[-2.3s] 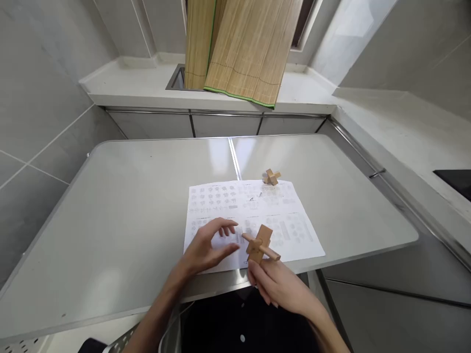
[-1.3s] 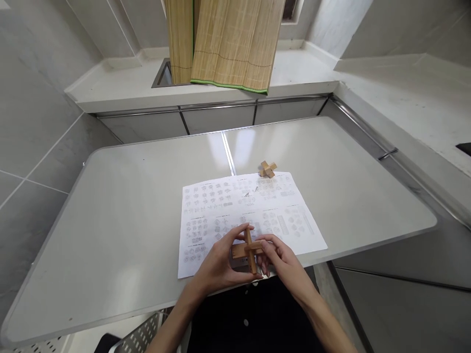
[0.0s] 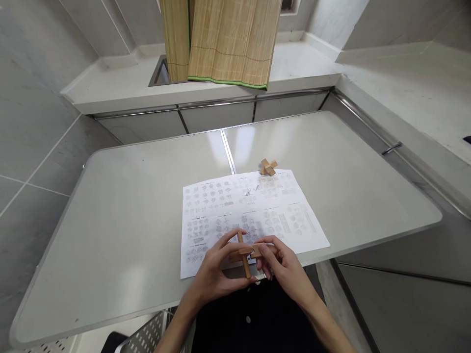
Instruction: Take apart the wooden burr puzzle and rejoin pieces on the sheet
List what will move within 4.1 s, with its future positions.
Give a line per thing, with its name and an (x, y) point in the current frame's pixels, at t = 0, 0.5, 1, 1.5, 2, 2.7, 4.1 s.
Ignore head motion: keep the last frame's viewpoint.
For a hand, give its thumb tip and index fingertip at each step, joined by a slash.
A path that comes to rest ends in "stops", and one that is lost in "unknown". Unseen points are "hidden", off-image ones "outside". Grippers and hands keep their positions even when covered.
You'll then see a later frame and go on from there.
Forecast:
notched wooden puzzle piece: (240, 254) (245, 254) (222, 240) (214, 227) (217, 221) stops
slotted wooden puzzle piece: (244, 255) (246, 240) (256, 238) (254, 243) (255, 245) (255, 246) (250, 253)
notched wooden puzzle piece: (250, 249) (249, 243) (258, 238) (257, 243) (258, 245) (259, 245) (257, 251)
left hand: (253, 281)/(252, 251) (252, 269)/(253, 257) (230, 243)/(232, 242) (218, 221)/(214, 216) (219, 220)/(215, 217) (220, 218)/(216, 212) (254, 277)/(254, 230)
right hand: (260, 243)/(254, 247) (264, 239)/(258, 242) (275, 237)/(269, 238) (273, 242)/(266, 242) (274, 243)/(265, 243) stops

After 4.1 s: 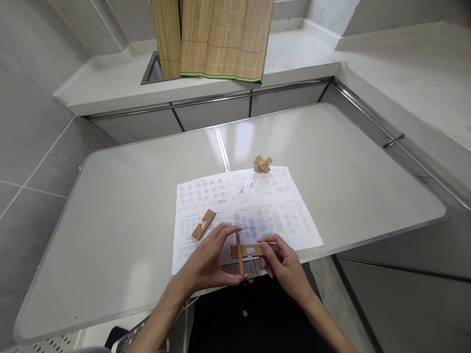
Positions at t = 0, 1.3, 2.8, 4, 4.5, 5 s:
slotted wooden puzzle piece: (240, 254) (235, 256) (215, 253) (186, 222) (192, 217) (196, 218)
left hand: (243, 277)/(244, 230) (234, 277)/(237, 236) (218, 272)/(216, 230) (190, 235)/(183, 205) (188, 230)/(190, 210) (223, 251)/(228, 239)

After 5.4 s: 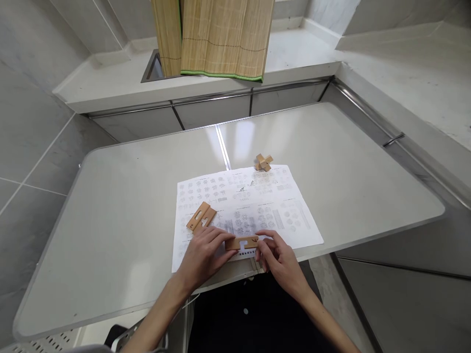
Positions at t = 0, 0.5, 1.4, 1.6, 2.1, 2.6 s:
notched wooden puzzle piece: (205, 221) (205, 221) (190, 187) (191, 183) (193, 194) (191, 191)
slotted wooden puzzle piece: (198, 216) (198, 216) (186, 182) (187, 177) (187, 187) (187, 186)
notched wooden puzzle piece: (242, 243) (212, 232) (195, 193) (195, 187) (198, 197) (196, 197)
white printed instruction sheet: (243, 213) (243, 213) (235, 207) (235, 206) (243, 213) (243, 215)
left hand: (236, 247)/(236, 240) (209, 239)/(203, 235) (191, 198)/(187, 184) (190, 192)/(187, 179) (194, 206)/(189, 192) (191, 204)/(182, 191)
right hand: (260, 240)/(254, 237) (259, 242)/(254, 239) (256, 243)/(252, 241) (255, 242)/(251, 243) (266, 237)/(262, 236) (270, 230)/(265, 230)

